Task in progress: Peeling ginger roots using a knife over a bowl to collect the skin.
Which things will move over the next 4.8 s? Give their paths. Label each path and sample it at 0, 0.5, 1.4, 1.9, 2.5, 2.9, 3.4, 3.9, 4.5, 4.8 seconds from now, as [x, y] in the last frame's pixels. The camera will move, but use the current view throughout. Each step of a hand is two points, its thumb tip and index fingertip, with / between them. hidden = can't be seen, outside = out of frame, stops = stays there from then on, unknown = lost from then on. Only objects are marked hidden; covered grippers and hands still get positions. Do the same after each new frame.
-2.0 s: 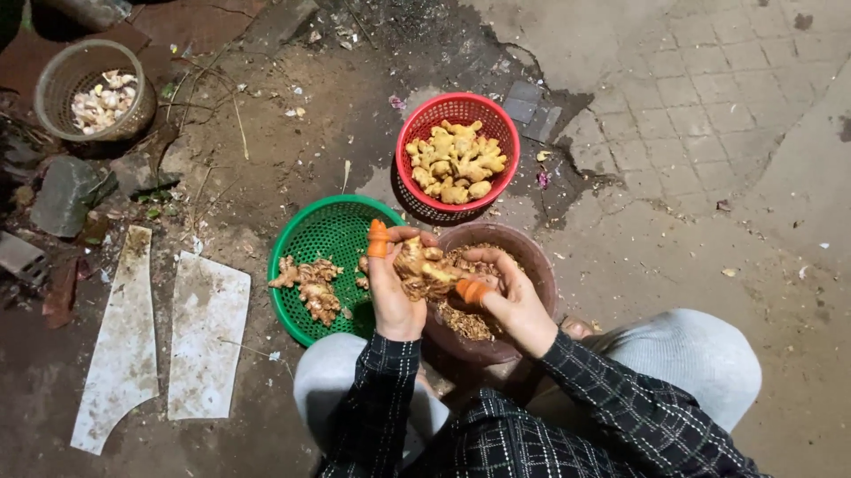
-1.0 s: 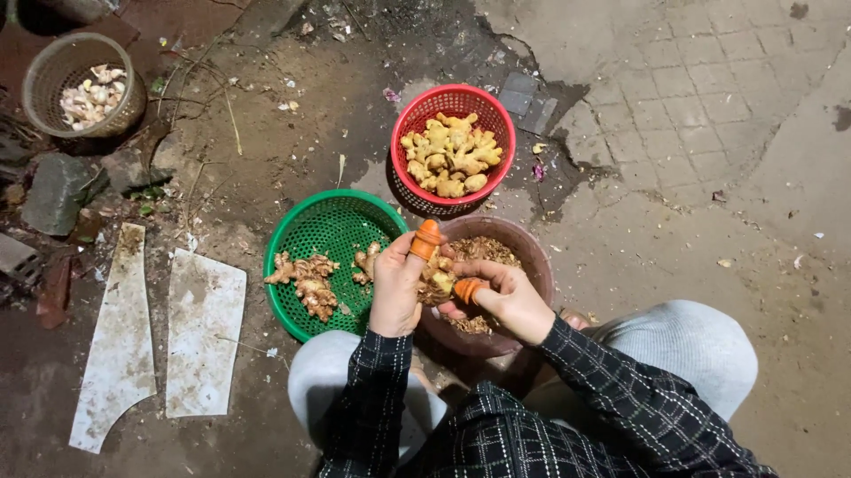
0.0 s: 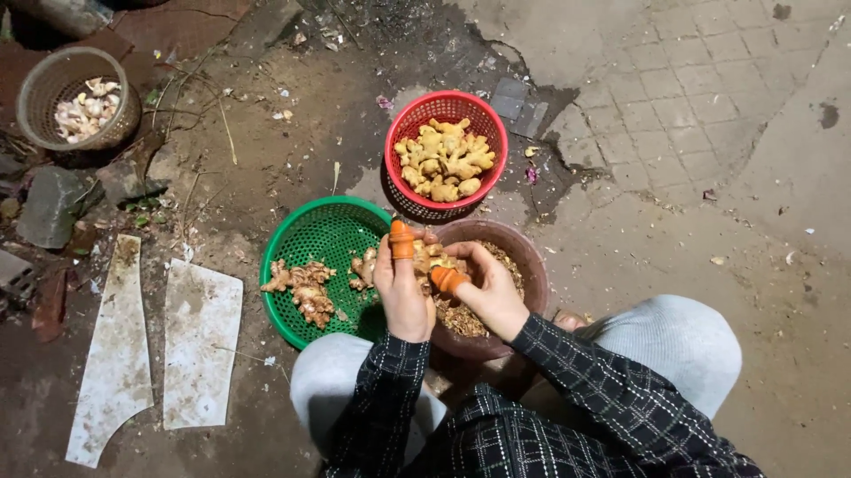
knobby ginger root: [429, 263] [427, 261] [426, 261] [422, 263] [417, 269] [421, 274] [431, 275] [427, 275] [417, 275] [415, 275]
left hand: [398, 237]/[416, 235] [396, 236]/[410, 236] [393, 244]/[408, 236] [383, 241]/[395, 232] [357, 245]/[389, 240] [382, 239]/[411, 248] [418, 246]/[435, 249] [408, 237]/[424, 250] [375, 238]/[403, 252] [372, 240]/[396, 250]
right hand: [453, 284]/[447, 249] [461, 285]/[452, 255] [449, 281]/[445, 249] [454, 285]/[447, 258] [469, 287]/[453, 257] [444, 285]/[448, 255] [454, 295]/[453, 258] [445, 290]/[446, 253] [453, 304]/[444, 259] [455, 294]/[455, 256]

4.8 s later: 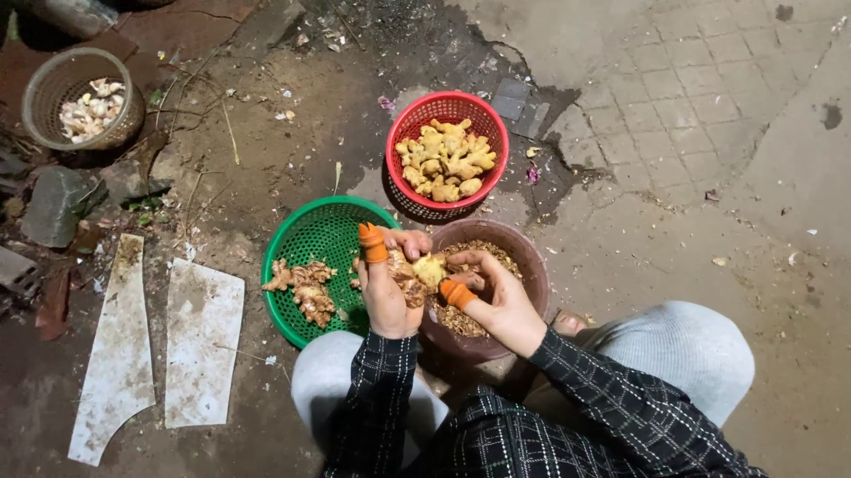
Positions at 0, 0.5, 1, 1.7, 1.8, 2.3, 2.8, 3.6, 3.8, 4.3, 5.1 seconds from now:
knobby ginger root: [414, 275] [416, 275] [406, 271] [409, 272] [406, 272] [437, 268] [454, 245] [448, 260] stops
left hand: [370, 241]/[394, 250] [368, 242]/[396, 250] [351, 236]/[372, 246] [349, 243]/[381, 257] [344, 245]/[381, 258] [381, 212]/[430, 229] [440, 266]/[428, 236] [453, 301]/[448, 266] [458, 297]/[447, 268] [449, 303]/[449, 272] [447, 301]/[448, 276]
right hand: [454, 293]/[454, 255] [443, 291]/[445, 249] [450, 288]/[443, 260] [445, 284]/[438, 251] [435, 288]/[434, 256] [479, 205]/[434, 198] [485, 190]/[466, 210] [480, 209]/[467, 236] stops

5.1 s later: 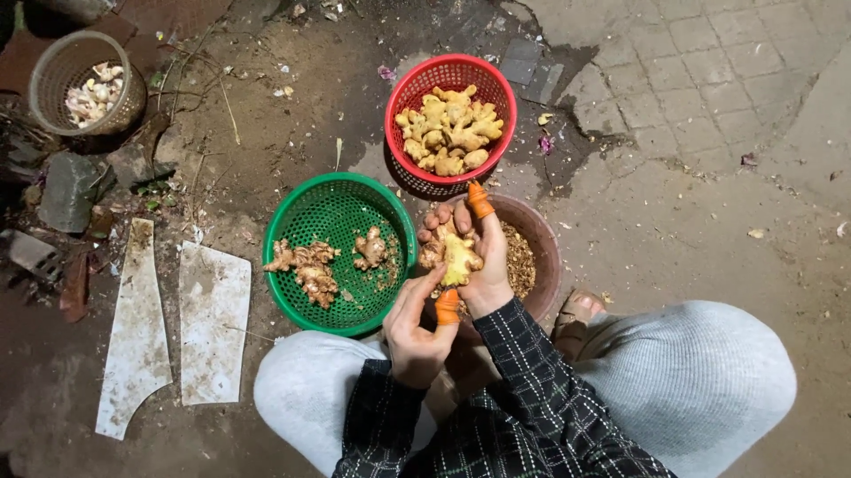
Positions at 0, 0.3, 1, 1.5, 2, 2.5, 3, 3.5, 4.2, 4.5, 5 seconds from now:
knobby ginger root: [451, 252] [455, 259] [461, 266] [459, 260] [458, 267] [464, 267] [465, 267] [467, 264] [465, 263] [468, 262] [467, 255]
left hand: [448, 296]/[447, 270] [463, 302]/[448, 283] [450, 310]/[443, 280] [459, 292]/[436, 264] [463, 296]/[441, 269] [460, 301]/[440, 265] [463, 304]/[443, 274] [471, 308]/[446, 267] [459, 300]/[443, 276] [457, 304]/[444, 272] [465, 297]/[450, 264]
right hand: [486, 198]/[474, 229] [489, 196]/[477, 234] [491, 207]/[486, 251] [521, 197]/[497, 238] [505, 206]/[489, 251] [514, 207]/[498, 251] [517, 198]/[501, 248] [529, 198]/[508, 241] [519, 208]/[501, 250] [526, 204]/[508, 245] [523, 200]/[509, 239]

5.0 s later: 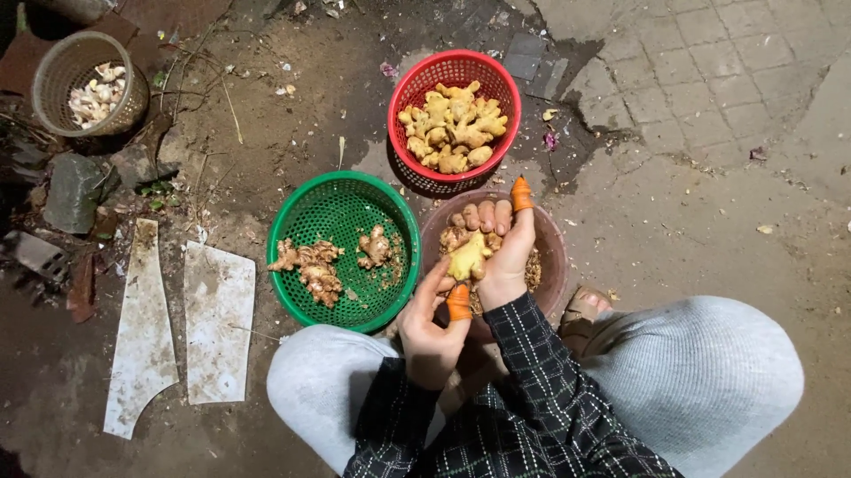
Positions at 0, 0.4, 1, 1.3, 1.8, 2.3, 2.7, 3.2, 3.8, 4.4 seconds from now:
knobby ginger root: [468, 252] [452, 245] [444, 255] [432, 247] [422, 252] [425, 253] [438, 255] [371, 254] [388, 273] [395, 276]
left hand: [467, 294]/[451, 261] [452, 280]/[439, 256] [437, 296]/[428, 267] [419, 284]/[408, 261] [423, 278]/[408, 250] [429, 273]/[411, 251] [435, 296]/[419, 264] [310, 248]/[362, 219] [324, 260]/[375, 234] [337, 263]/[395, 236]
right hand: [525, 195]/[511, 235] [478, 189]/[465, 221] [472, 206]/[459, 224] [474, 205]/[436, 214] [447, 228]/[433, 251] [451, 231]/[436, 247] [470, 214]/[441, 215] [414, 240]/[415, 217] [440, 293]/[419, 261] [446, 297]/[429, 262]

